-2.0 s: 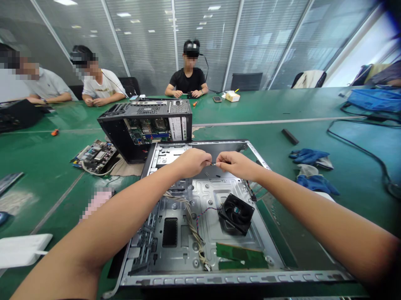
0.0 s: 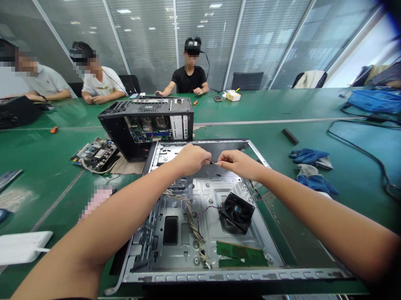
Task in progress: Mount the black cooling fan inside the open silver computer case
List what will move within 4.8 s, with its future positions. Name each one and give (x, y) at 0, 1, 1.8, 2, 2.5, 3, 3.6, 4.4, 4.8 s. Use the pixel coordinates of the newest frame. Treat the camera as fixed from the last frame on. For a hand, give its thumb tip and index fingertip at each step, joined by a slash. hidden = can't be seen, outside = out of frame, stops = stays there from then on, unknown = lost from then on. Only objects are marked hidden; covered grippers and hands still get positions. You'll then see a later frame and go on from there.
right hand: (217, 164)/(221, 166) (217, 162)/(220, 164) (216, 164)/(219, 168) (217, 165)/(220, 167) (216, 164)/(218, 170) stops

